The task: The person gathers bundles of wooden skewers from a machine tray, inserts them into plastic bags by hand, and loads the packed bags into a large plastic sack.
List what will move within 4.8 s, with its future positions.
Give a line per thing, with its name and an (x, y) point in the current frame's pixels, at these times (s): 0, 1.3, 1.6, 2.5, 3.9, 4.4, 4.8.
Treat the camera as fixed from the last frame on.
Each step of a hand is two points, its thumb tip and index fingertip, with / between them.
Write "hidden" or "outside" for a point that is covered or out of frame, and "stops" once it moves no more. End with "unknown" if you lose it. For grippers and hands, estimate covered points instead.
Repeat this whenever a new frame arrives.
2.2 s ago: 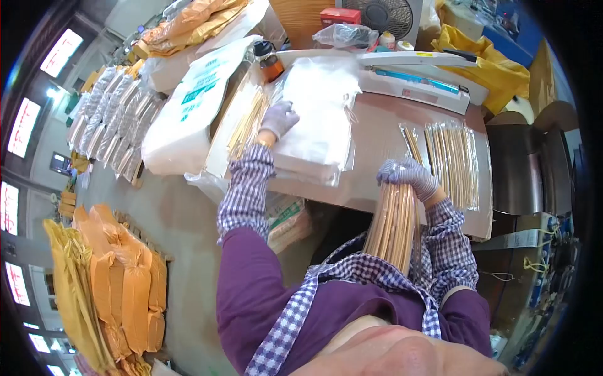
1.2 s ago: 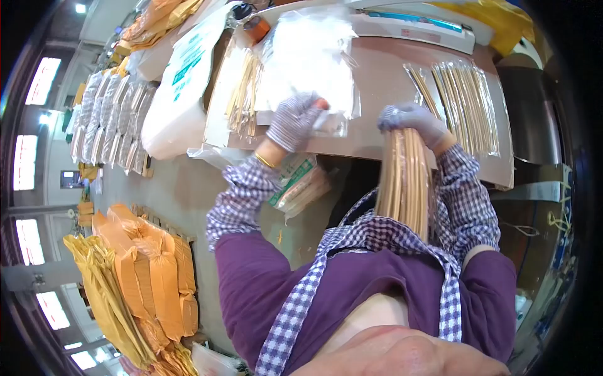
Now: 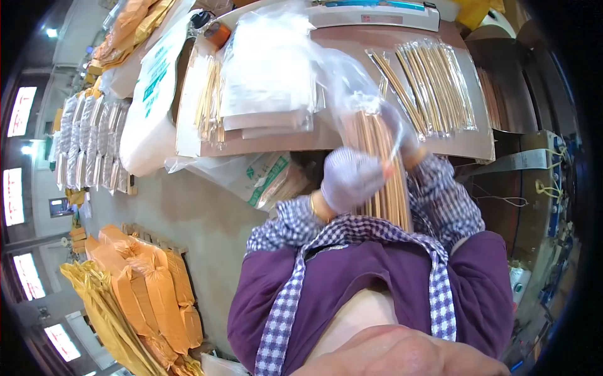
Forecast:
bundle of wrapped wooden skewers: (382, 164) (339, 70) (339, 70) (339, 70) hidden hidden hidden
bundle of wrapped wooden skewers: (432, 87) (413, 80) (409, 51) (400, 156) hidden hidden hidden
clear plastic bag: (353, 94) (343, 70) (343, 70) (340, 74) (381, 33) (393, 24) (389, 49)
left hand: (382, 169)/(384, 164) (412, 65)/(405, 71) (406, 53)/(397, 47) (375, 123)/(370, 118) outside outside (337, 26)/outside
right hand: (383, 130)/(354, 109) (403, 63)/(421, 60) (402, 48)/(406, 37) (394, 106)/(384, 101) outside outside outside/(457, 2)

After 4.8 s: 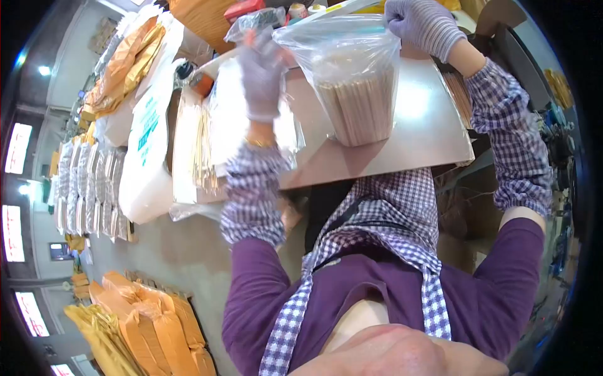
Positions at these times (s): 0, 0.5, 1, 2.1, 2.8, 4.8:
clear plastic bag: (351, 83) (370, 73) (366, 81) (372, 73) (377, 103) hidden
white heat sealer arm: (334, 11) (325, 14) (324, 30) (323, 28) (329, 15) (329, 15)
large plastic sack with green print: (209, 211) (209, 211) (209, 211) (235, 217) (228, 226) (246, 210)
left hand: (302, 71)/(290, 43) (346, 50)/(348, 43) (336, 45)/(339, 48) (187, 218)/(188, 221) (193, 233)/(198, 231) (194, 205)/(193, 198)
right hand: (400, 21)/(398, 24) outside (380, 31)/(370, 8) (386, 27)/(379, 7) (372, 88)/(371, 89) (375, 120)/(371, 101)

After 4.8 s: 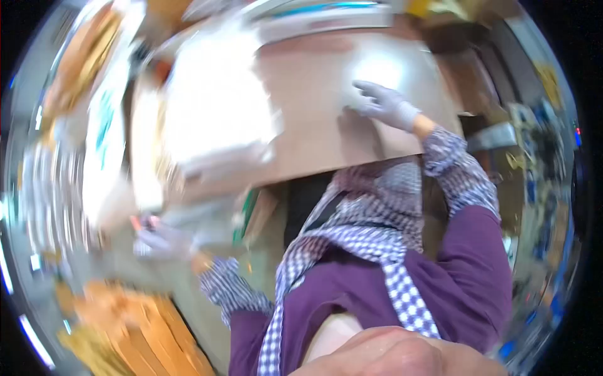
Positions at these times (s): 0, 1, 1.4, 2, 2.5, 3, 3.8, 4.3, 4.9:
large plastic sack with green print: (219, 218) (210, 219) stops
bundle of wrapped wooden skewers: (462, 80) (453, 55) (437, 66) (359, 193) (339, 191) (345, 183) (334, 181) (337, 177) (353, 190)
clear plastic bag: hidden (217, 95) (217, 95) (217, 95) (217, 95) (217, 95) (232, 93) (247, 110) (299, 115)
left hand: (158, 216)/(156, 208) (457, 51)/(443, 48) (418, 108)/(403, 44) (346, 169)/(358, 155) (207, 116)/(207, 100) (209, 150)/(189, 131) (278, 144)/(279, 141) (254, 165)/(252, 167) (340, 167)/(339, 161)
right hand: (364, 106)/(360, 83) (450, 42)/(438, 39) (444, 94)/(451, 26) (346, 146)/(333, 144) (312, 145)/(308, 148) (320, 138)/(315, 142) (298, 147)/(295, 151) (299, 140)/(297, 144) (323, 128)/(303, 122)

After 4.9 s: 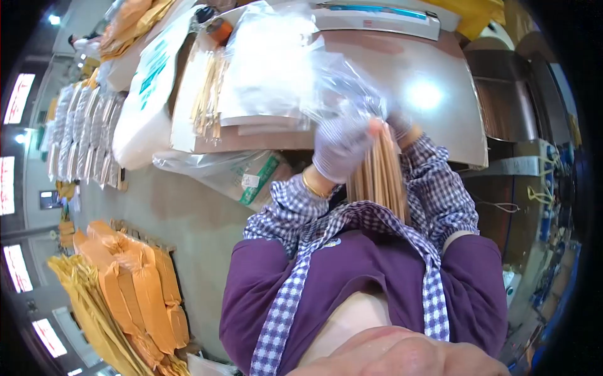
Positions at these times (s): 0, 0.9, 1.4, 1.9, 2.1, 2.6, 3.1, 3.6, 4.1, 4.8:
bundle of wrapped wooden skewers: (379, 171) (338, 73) (343, 66) (343, 66) (343, 66) (343, 66) (343, 66) (365, 117) hidden hidden
clear plastic bag: (344, 94) (337, 83) (338, 73) (338, 73) (338, 73) (338, 73) (347, 70) (367, 123) (341, 35) (372, 53)
bundle of wrapped wooden skewers: hidden (506, 97) (484, 92) (482, 73) (499, 55) (444, 155) (393, 169) (388, 173) hidden hidden
left hand: (373, 130)/(373, 125) (385, 109)/(378, 109) (459, 73)/(456, 78) (486, 72)/(474, 65) (504, 76)/(495, 56) (451, 140)/(459, 135) (353, 118)/(351, 106) (394, 185)/(395, 176) outside outside
right hand: (364, 101)/(348, 94) (458, 75)/(451, 73) (493, 78)/(495, 79) (480, 73)/(471, 71) (501, 51)/(492, 39) (456, 105)/(471, 58) (379, 113)/(369, 119) (387, 177)/(397, 150) (425, 17)/(417, 11) (455, 29)/(449, 24)

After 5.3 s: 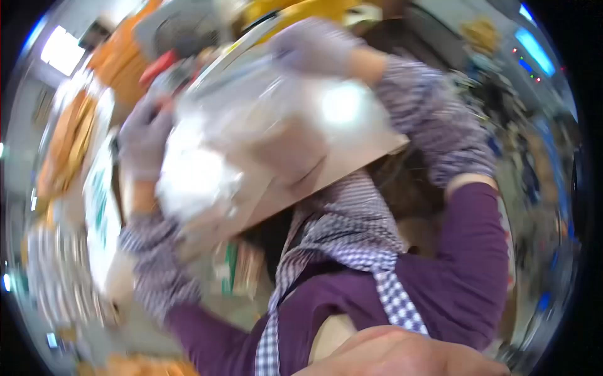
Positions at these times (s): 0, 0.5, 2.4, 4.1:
white heat sealer arm: (231, 55) (223, 54) (228, 71) (233, 55)
large plastic sack with green print: (231, 268) (231, 268) (211, 274) (205, 305)
clear plastic bag: (259, 122) (277, 108) (277, 103) (216, 288)
left hand: (168, 110)/(171, 108) (253, 102)/(246, 91) (137, 282)/(145, 287) (189, 334)/(193, 323)
right hand: (283, 61)/(285, 59) (268, 18)/(265, 11) (274, 56)/(270, 39) (208, 285)/(204, 283)

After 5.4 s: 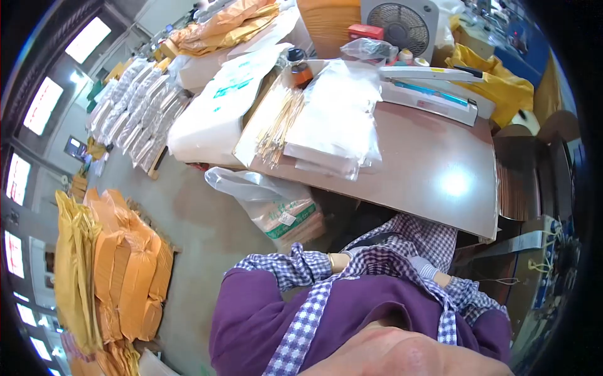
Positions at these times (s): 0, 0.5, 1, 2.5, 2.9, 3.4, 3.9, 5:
left hand: (346, 269)/(351, 270) (369, 267)/(369, 265) (380, 256)/(389, 259) (382, 328)/(377, 338) (402, 300)/(396, 311) (408, 253)/(409, 266) (292, 222)/(301, 221) (288, 185)/(310, 173)
right hand: (398, 266)/(395, 264) (390, 261)/(387, 258) (393, 262)/(391, 258) (490, 352)/(498, 367) (492, 349)/(497, 369) (492, 265)/(507, 259) (358, 236)/(343, 217) (345, 245)/(342, 235)

